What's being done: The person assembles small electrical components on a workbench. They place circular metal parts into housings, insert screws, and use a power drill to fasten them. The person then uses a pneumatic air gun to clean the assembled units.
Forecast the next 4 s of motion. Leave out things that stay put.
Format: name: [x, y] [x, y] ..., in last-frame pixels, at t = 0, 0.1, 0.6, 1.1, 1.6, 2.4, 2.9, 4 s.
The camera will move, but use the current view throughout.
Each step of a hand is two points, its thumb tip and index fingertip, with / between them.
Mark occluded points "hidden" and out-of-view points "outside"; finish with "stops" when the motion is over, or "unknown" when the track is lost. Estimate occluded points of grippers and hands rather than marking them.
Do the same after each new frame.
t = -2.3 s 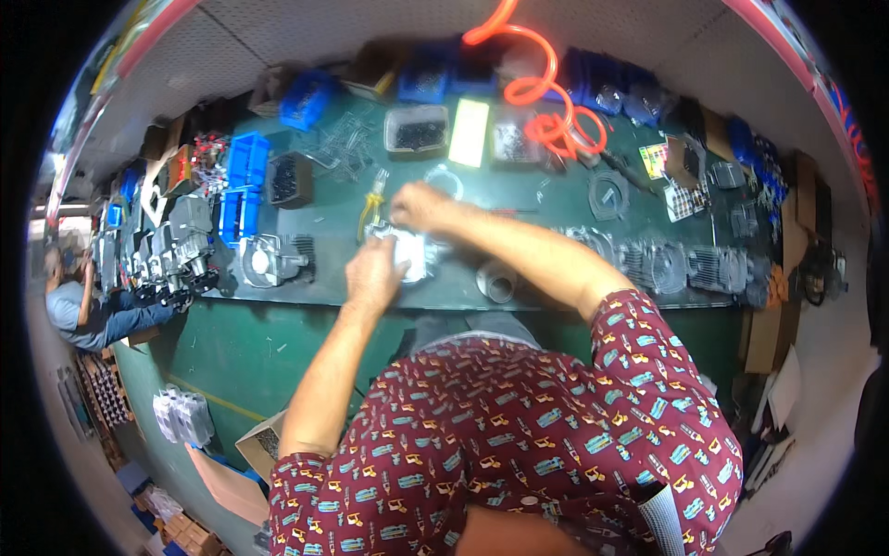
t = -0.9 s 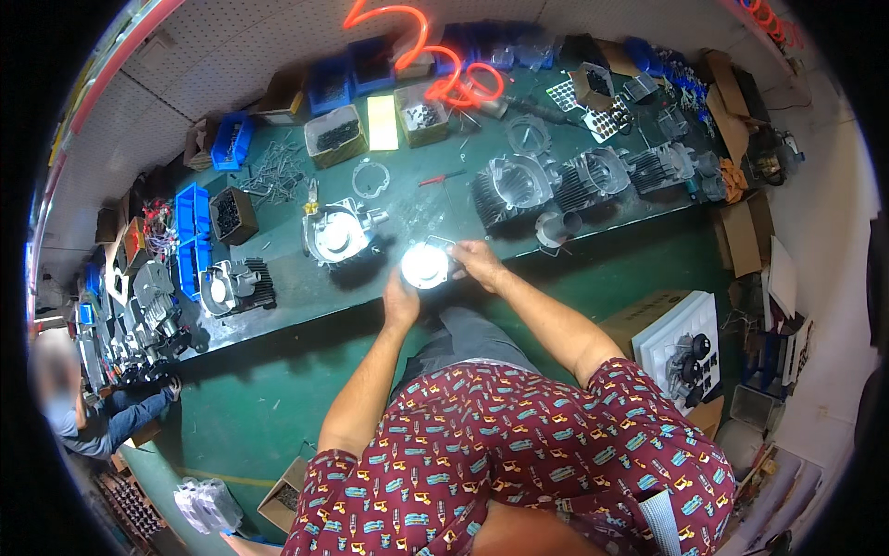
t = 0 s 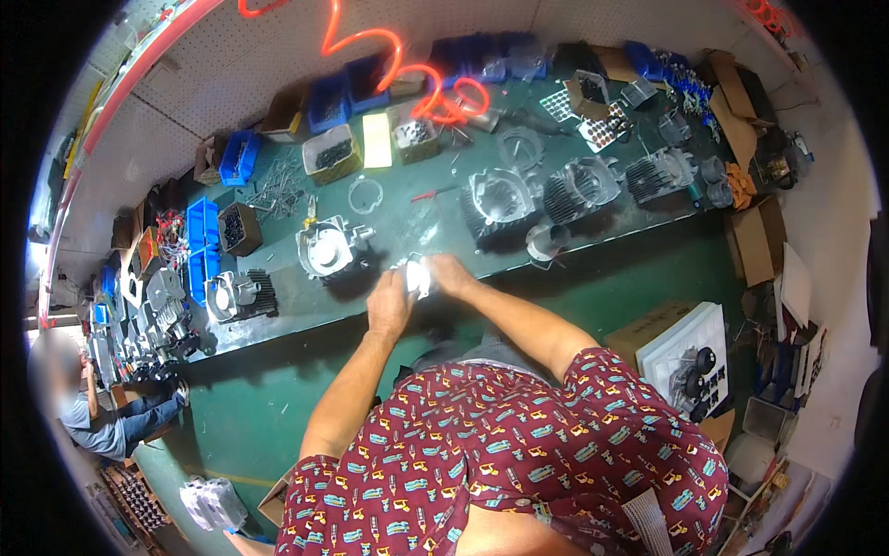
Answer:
round metal cover with wire: [415, 278] [414, 277] [494, 269] [510, 256] [487, 271] [492, 235] [503, 199] [500, 190]
left hand: [415, 293]/[402, 266] [412, 296]/[402, 268] [492, 294]/[483, 252] [513, 283]/[492, 248] [491, 296]/[466, 264] [493, 264]/[466, 230] [501, 227]/[473, 197] [503, 215]/[478, 193]
right hand: [423, 261]/[424, 269] [422, 270]/[416, 255] [486, 248]/[478, 236] [494, 189]/[478, 175] [494, 189]/[484, 177] [500, 201]/[475, 174] [490, 170]/[472, 150] [483, 176]/[462, 174]

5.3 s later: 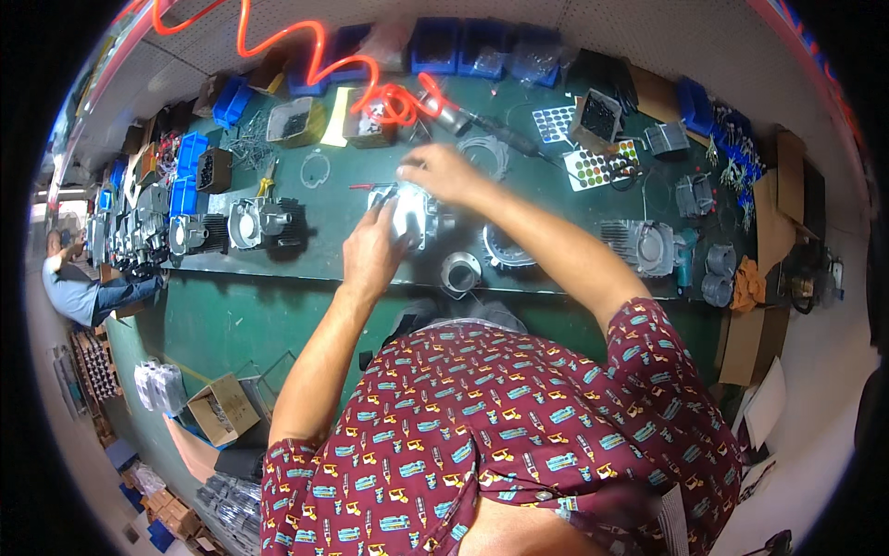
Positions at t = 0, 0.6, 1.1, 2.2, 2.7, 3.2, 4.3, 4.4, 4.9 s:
round metal cover with wire: [406, 218] [356, 237] stops
round metal cover with wire: [461, 272] [461, 269] [473, 324] [467, 332] [456, 318] [462, 327] [435, 274] [444, 265] [446, 266]
left hand: [405, 234]/[395, 207] [452, 251]/[467, 275] [455, 349]/[472, 312] [472, 339]/[469, 292] [453, 336]/[457, 300] [462, 341]/[468, 312] [447, 291]/[426, 260] [454, 281]/[436, 250] [456, 282]/[442, 252]
right hand: [401, 173]/[403, 166] [549, 289]/[541, 296] [531, 284]/[527, 282] [497, 307]/[498, 318] [479, 303]/[486, 303] [477, 305]/[461, 277] [455, 218]/[442, 200] [458, 225]/[436, 209] [446, 232]/[428, 223]

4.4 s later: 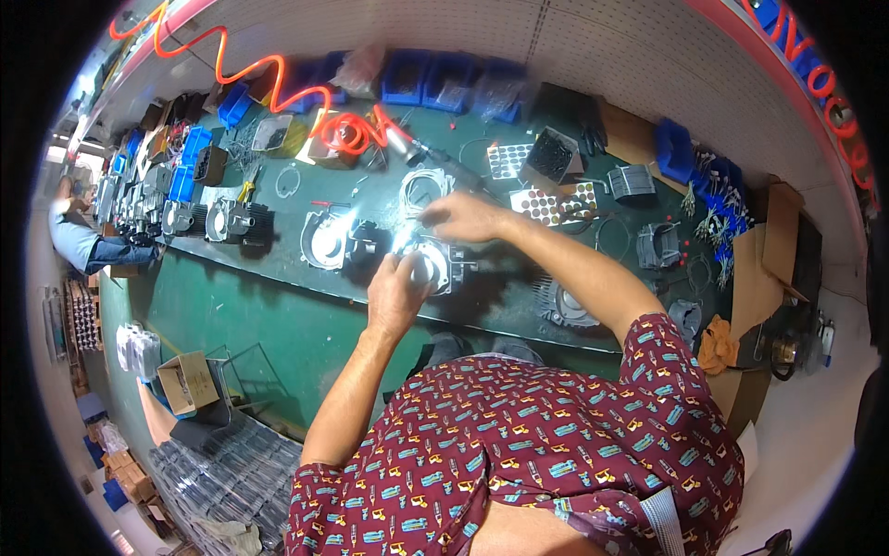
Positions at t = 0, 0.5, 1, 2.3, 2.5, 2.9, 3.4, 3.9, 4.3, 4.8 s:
round metal cover with wire: [421, 268] [422, 272] [426, 276] [477, 246] stops
teal cordless drill: hidden hidden hidden [639, 289] [631, 287] [633, 286] [662, 240] [224, 352] [183, 367] [150, 325]
left hand: [428, 286]/[415, 255] [430, 288]/[420, 258] [427, 289]/[420, 261] [506, 269]/[505, 257] [520, 292]/[519, 278] [575, 291]/[573, 274] [587, 300]/[581, 253] [255, 347]/[240, 321] [198, 358]/[191, 348] [158, 319]/[160, 314]
right hand: [438, 233]/[419, 218] [426, 240]/[410, 231] [424, 247]/[417, 239] [632, 323]/[647, 320] [630, 313]/[645, 310] [632, 309]/[640, 308] [640, 275]/[658, 261] [283, 357]/[265, 322] [303, 147]/[307, 136] [322, 154]/[328, 145]

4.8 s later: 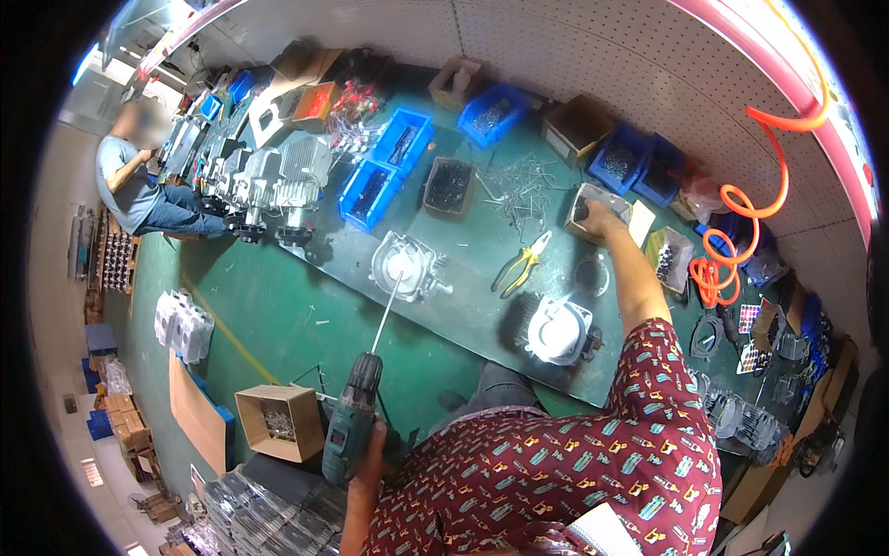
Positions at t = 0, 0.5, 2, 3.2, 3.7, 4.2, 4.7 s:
teal cordless drill: [351, 424] [307, 341] [296, 259] [369, 210] [371, 219] [357, 202] [288, 248]
handful of black screws: hidden [610, 205] [442, 268] hidden hidden hidden [493, 279]
left hand: [379, 427]/[372, 411] [328, 347]/[323, 348] [303, 282]/[312, 262] [342, 227]/[363, 212] [346, 239]/[362, 219] [337, 244]/[365, 213] [287, 280]/[300, 259]
right hand: [580, 224]/[584, 212] [613, 193]/[607, 192] [446, 253]/[445, 253] [436, 269]/[439, 248] [437, 268]/[438, 249] [440, 264]/[449, 246] [498, 268]/[499, 257]

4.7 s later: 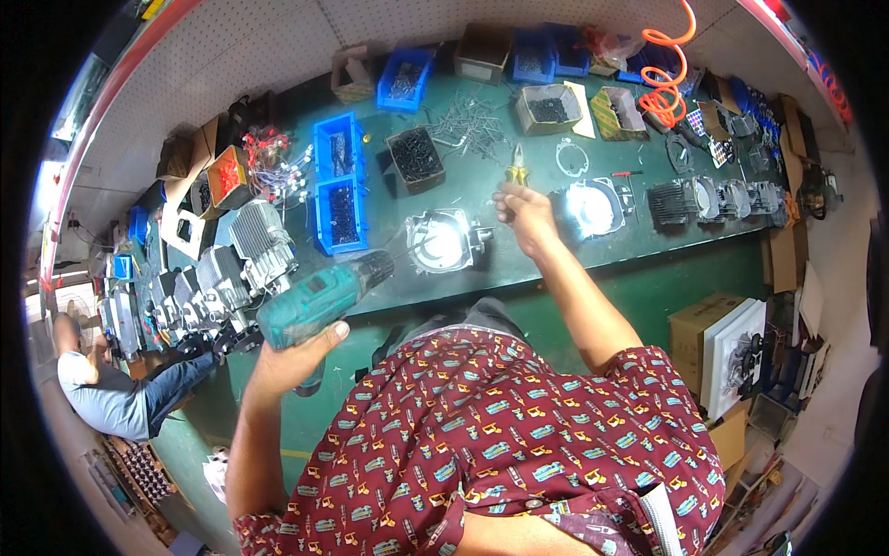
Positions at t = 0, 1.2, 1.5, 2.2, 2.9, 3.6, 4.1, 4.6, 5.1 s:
teal cordless drill: [318, 302] [312, 328] [315, 345] [354, 345] [390, 311] [385, 290] [351, 340] [340, 345] [332, 338]
handful of black screws: [506, 208] [456, 253] [447, 247] hidden hidden hidden [475, 216] [461, 233] hidden
left hand: [343, 332]/[337, 304] [336, 352]/[331, 326] [340, 361]/[331, 338] [376, 365]/[364, 357] [388, 340]/[381, 316] [407, 322]/[393, 298] [381, 363]/[366, 339] [372, 363]/[362, 340] [357, 356]/[344, 336]
right hand: [505, 197]/[497, 188] [451, 227]/[449, 232] [440, 229]/[436, 235] [439, 248]/[403, 241] [438, 252]/[405, 243] [441, 253]/[405, 239] [473, 203]/[462, 203] [455, 211]/[455, 222] [453, 208]/[453, 194]

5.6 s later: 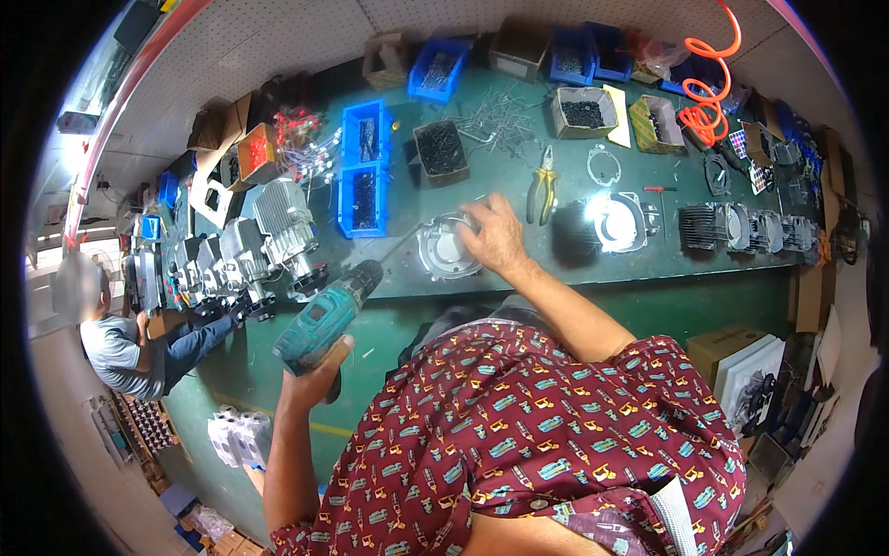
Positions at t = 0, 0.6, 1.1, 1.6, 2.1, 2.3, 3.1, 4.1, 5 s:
teal cordless drill: [324, 321] [360, 309] [367, 281] [351, 310] [372, 316] [372, 320] [366, 327] [457, 252] [289, 364]
left hand: [347, 344]/[338, 327] [362, 335]/[357, 311] [367, 313]/[352, 289] [381, 333]/[372, 303] [401, 340]/[394, 316] [399, 342]/[391, 319] [392, 349]/[386, 328] [443, 294]/[428, 269] [315, 371]/[307, 356]
right hand: [463, 227]/[467, 209] [464, 227]/[466, 208] [461, 227]/[462, 209] [513, 206]/[505, 189] [509, 207]/[502, 195] [507, 207]/[499, 197] [474, 219]/[467, 206] [472, 218]/[465, 207] [394, 289]/[387, 278]

